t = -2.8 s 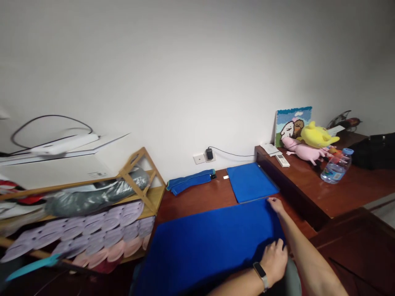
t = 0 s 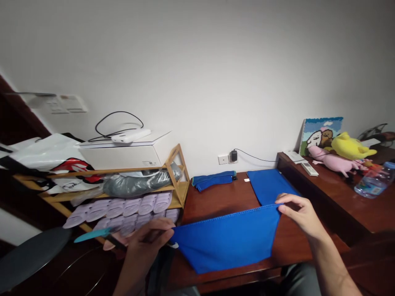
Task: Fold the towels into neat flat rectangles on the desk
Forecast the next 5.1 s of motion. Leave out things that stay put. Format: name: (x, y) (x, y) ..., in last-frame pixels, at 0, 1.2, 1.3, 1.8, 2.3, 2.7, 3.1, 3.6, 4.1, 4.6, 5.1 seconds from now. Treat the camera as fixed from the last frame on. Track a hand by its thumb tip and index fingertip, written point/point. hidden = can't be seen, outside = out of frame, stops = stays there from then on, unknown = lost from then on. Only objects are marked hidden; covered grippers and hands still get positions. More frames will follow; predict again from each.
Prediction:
blue towel: (230, 238) (222, 254) (225, 245) (227, 236) (228, 227) stops
left hand: (174, 227)/(166, 231) (159, 247)/(147, 263) (177, 223)/(171, 226) (207, 200)/(203, 202) (208, 196)/(207, 196) (212, 197)/(214, 195) (202, 197)/(205, 193) (206, 200)/(210, 195) (213, 210)/(217, 205) (214, 218)/(219, 212) (200, 229)/(204, 222)
right hand: (277, 207)/(274, 207) (284, 225)/(285, 225) (268, 209)/(268, 209) (242, 197)/(243, 198) unknown

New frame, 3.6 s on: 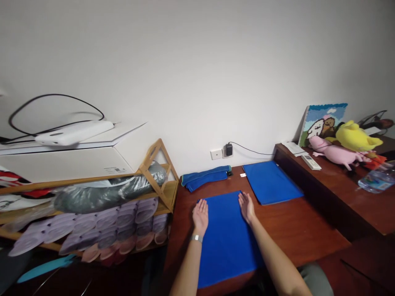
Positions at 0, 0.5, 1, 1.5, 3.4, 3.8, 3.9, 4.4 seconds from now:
left hand: (199, 203)/(203, 197) (207, 215)/(212, 209) (209, 225)/(215, 216) (193, 241)/(197, 231) (203, 252)/(207, 241) (196, 259)/(201, 250) (202, 252)/(208, 240) (195, 246)/(197, 236)
right hand: (246, 192)/(239, 192) (234, 205)/(228, 204) (236, 216)/(230, 212) (257, 222)/(250, 216) (254, 239)/(246, 233) (268, 237)/(259, 232) (258, 234)/(250, 229) (269, 229)/(261, 224)

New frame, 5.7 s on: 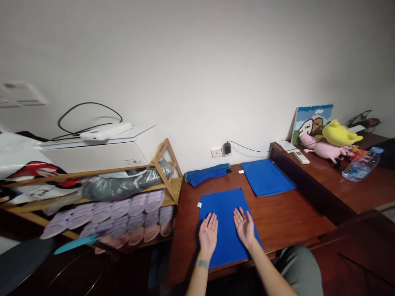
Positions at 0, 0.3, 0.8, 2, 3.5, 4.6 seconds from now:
left hand: (206, 219)/(208, 211) (193, 233)/(194, 225) (206, 212)/(209, 205) (199, 208)/(202, 200) (192, 196)/(195, 192) (205, 215)/(211, 208)
right hand: (246, 209)/(240, 208) (262, 209)/(256, 205) (242, 206)/(236, 204) (255, 195)/(247, 192) (251, 186)/(244, 185) (239, 206)/(230, 205)

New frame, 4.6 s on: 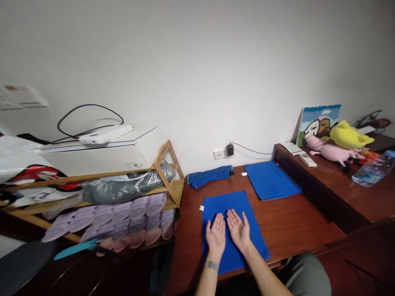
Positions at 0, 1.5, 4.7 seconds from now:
left hand: (208, 220)/(214, 212) (219, 239)/(227, 230) (199, 234)/(203, 227)
right hand: (243, 211)/(234, 209) (246, 232)/(236, 227) (272, 225)/(265, 217)

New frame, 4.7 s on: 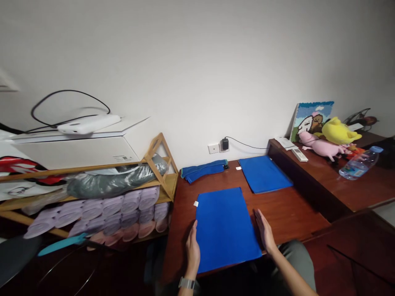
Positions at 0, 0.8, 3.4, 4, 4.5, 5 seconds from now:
blue towel: (225, 227) (225, 227) (250, 238) (273, 157) (264, 169) (263, 174)
left hand: (192, 227)/(196, 220) (187, 212)/(194, 205) (207, 236)/(215, 231) (252, 138)/(248, 140) (253, 182)/(255, 185) unknown
right hand: (264, 217)/(257, 210) (254, 201)/(248, 197) (306, 226)/(299, 220) (301, 134)/(298, 135) unknown

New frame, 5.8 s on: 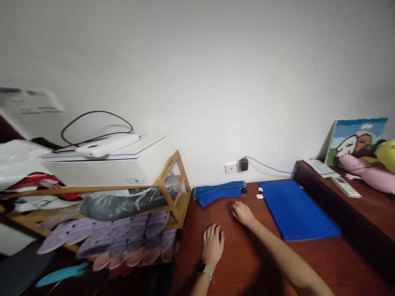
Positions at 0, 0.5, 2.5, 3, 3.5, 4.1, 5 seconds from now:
blue towel: (219, 195) (218, 194) outside outside (249, 295) (250, 295) (243, 290)
left hand: (219, 232)/(222, 227) (221, 235)/(225, 227) (101, 289)/(106, 283) unknown
right hand: (235, 210)/(233, 211) (206, 205)/(206, 204) outside outside/(394, 256) (301, 256)/(293, 247) (300, 268)/(291, 259) (269, 262)/(264, 245)

